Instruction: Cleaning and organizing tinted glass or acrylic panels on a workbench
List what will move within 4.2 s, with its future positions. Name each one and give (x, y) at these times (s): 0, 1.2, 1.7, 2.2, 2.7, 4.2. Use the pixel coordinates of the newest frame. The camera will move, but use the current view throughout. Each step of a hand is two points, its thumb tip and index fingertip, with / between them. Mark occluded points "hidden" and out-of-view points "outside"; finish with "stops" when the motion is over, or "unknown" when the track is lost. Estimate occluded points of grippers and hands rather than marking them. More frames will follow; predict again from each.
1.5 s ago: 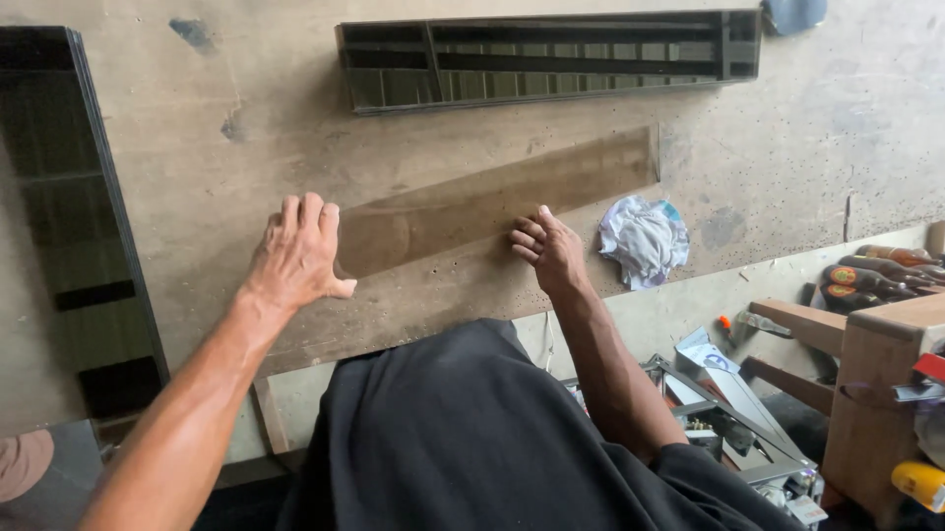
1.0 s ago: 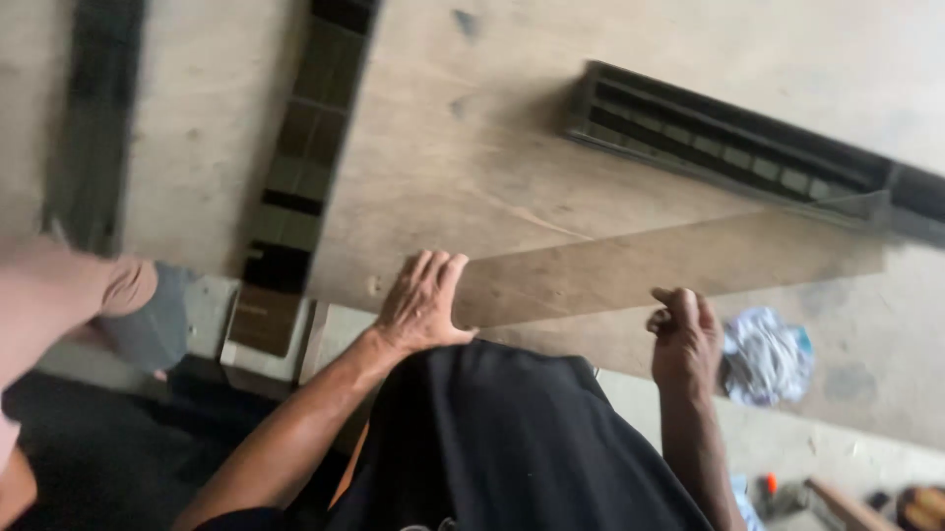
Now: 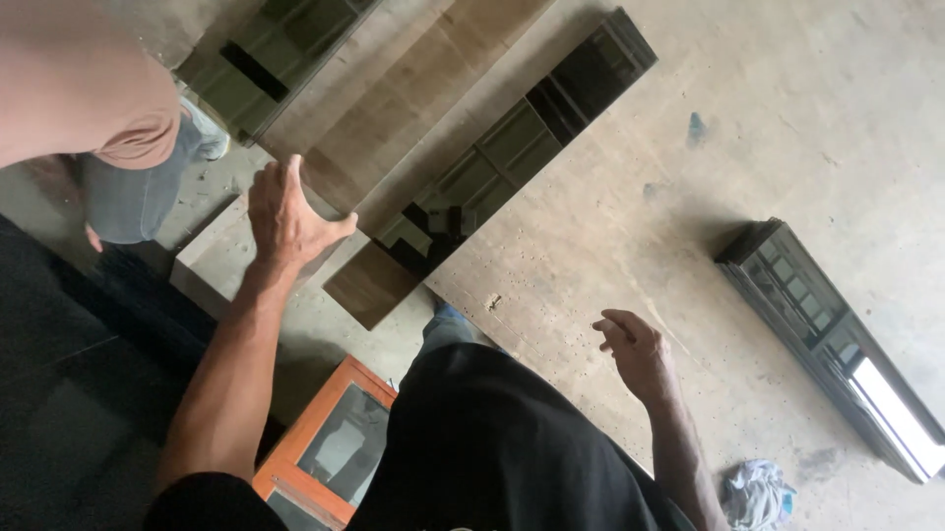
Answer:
long tinted glass panel: hidden (865, 366) (897, 386) (877, 366) (598, 187) (478, 159)
left hand: (355, 217)/(298, 158) (738, 281)/(808, 244) (751, 298)/(818, 256) (651, 339)/(717, 277) (450, 324)/(423, 251) (409, 288)/(326, 232)
right hand: (600, 322)/(598, 315) (749, 431)/(735, 419) (875, 399)/(830, 385) (829, 368)/(802, 357) (605, 210)/(586, 228) (577, 139)/(558, 42)

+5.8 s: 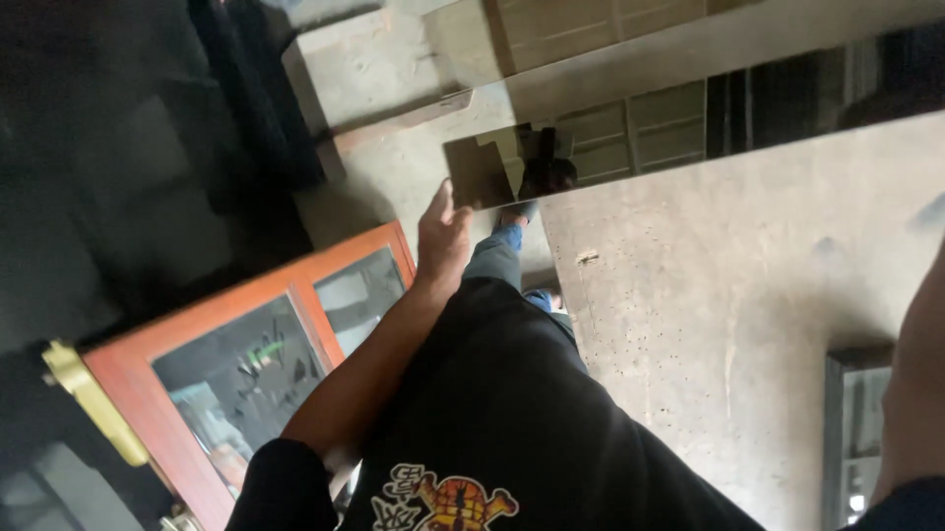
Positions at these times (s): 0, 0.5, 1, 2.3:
long tinted glass panel: (709, 118) (682, 138) (758, 139) (758, 139)
left hand: (470, 209)/(444, 180) (472, 218)/(465, 193) (696, 364)/(709, 331) (826, 470)/outside

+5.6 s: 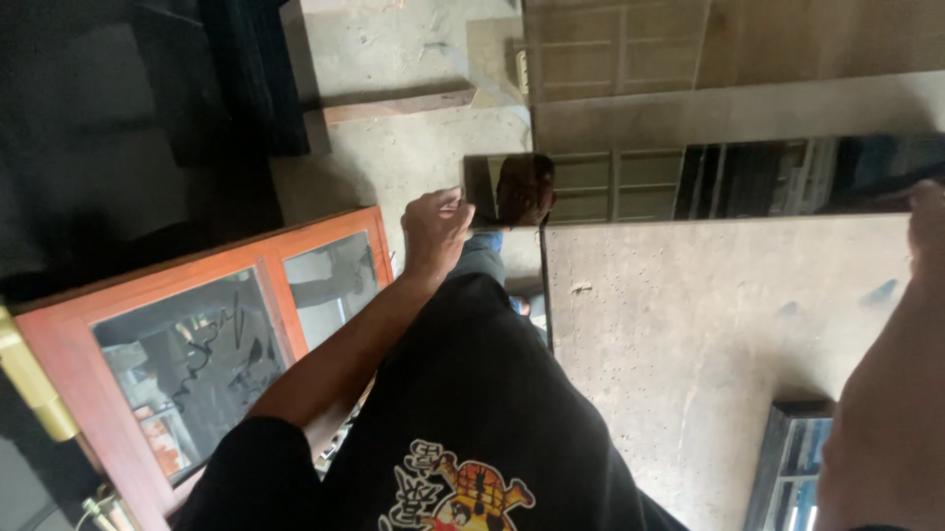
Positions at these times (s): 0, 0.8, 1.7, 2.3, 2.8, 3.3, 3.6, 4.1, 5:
long tinted glass panel: (710, 190) (710, 190) (710, 190) (710, 190) (710, 190) (710, 190) (710, 190) (734, 188) (741, 191)
long tinted glass panel: (709, 180) (731, 57) (688, 79) (732, 46) stops
left hand: (467, 209)/(442, 219) (473, 71)/(466, 102) (494, 82)/(477, 81) (476, 103)/(470, 101) (480, 122)/(456, 19) (471, 124)/(487, 17) (543, 177)/(536, 65) (543, 234)/(553, 153) (532, 245)/(547, 155)
right hand: (924, 177)/(908, 191) outside outside (685, 239)/(666, 225) (598, 293)/(590, 278) (606, 291)/(595, 277) (611, 289)/(601, 274) (610, 288)/(598, 274) (672, 233)/(646, 250)

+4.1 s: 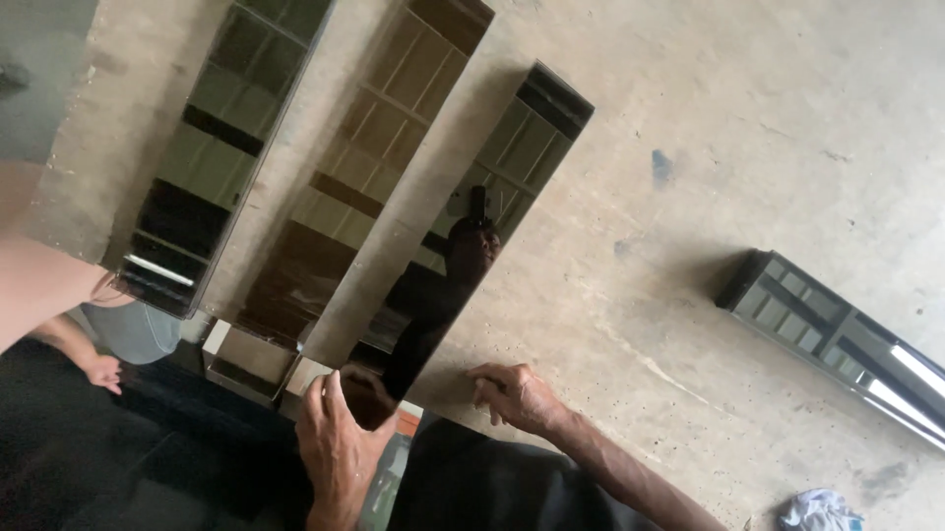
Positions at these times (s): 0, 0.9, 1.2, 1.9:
long tinted glass panel: (465, 243) (465, 247) (466, 248) (437, 223)
left hand: (397, 408)/(334, 372) (401, 420)/(331, 379) (402, 421)/(326, 387) (362, 419)/(280, 378)
right hand: (481, 383)/(468, 379) (453, 329)/(453, 356) (453, 333)/(450, 361) (417, 319)/(419, 352)

